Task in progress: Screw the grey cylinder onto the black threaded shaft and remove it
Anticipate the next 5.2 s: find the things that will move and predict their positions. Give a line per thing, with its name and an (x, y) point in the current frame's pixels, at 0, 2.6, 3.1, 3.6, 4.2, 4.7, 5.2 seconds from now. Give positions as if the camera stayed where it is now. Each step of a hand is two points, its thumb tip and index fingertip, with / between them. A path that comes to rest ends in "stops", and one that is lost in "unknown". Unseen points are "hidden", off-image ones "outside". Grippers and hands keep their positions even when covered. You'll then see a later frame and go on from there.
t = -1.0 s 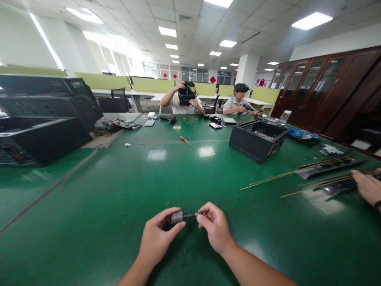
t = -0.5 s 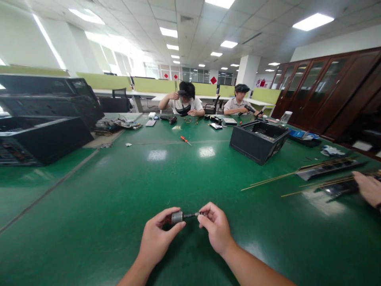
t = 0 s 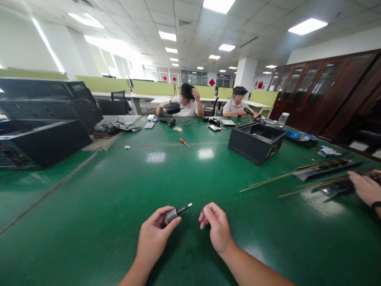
grey cylinder with black threaded shaft: (173, 214) hidden hidden (123, 261) (183, 227) stops
right hand: (205, 208)/(202, 217) (182, 261)/(177, 257) (180, 266)/(174, 260) (188, 244)/(184, 233) (194, 239)/(188, 219) (194, 236)/(190, 230) (192, 233)/(190, 230)

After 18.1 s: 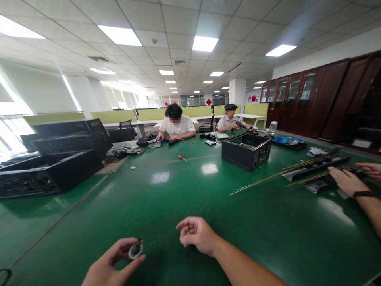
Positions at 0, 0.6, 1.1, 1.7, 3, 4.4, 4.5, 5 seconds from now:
grey cylinder with black threaded shaft: (136, 250) (181, 226) stops
left hand: (152, 250)/(147, 238) (184, 230)/(184, 223) (184, 233)/(185, 225) (185, 232)/(185, 225) stops
right hand: (179, 243)/(177, 231) (195, 231)/(189, 213) (192, 232)/(188, 227) (191, 231)/(188, 229) (189, 229)/(188, 228) stops

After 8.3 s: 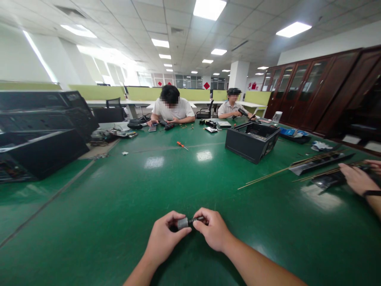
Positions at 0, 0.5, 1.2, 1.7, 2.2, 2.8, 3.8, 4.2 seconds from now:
right hand: (196, 223)/(194, 224) (195, 223)/(194, 223) (195, 221)/(194, 223) (195, 221)/(194, 224) (195, 221)/(194, 224) (195, 219)/(195, 223) (196, 217)/(196, 222) (197, 215)/(197, 221)

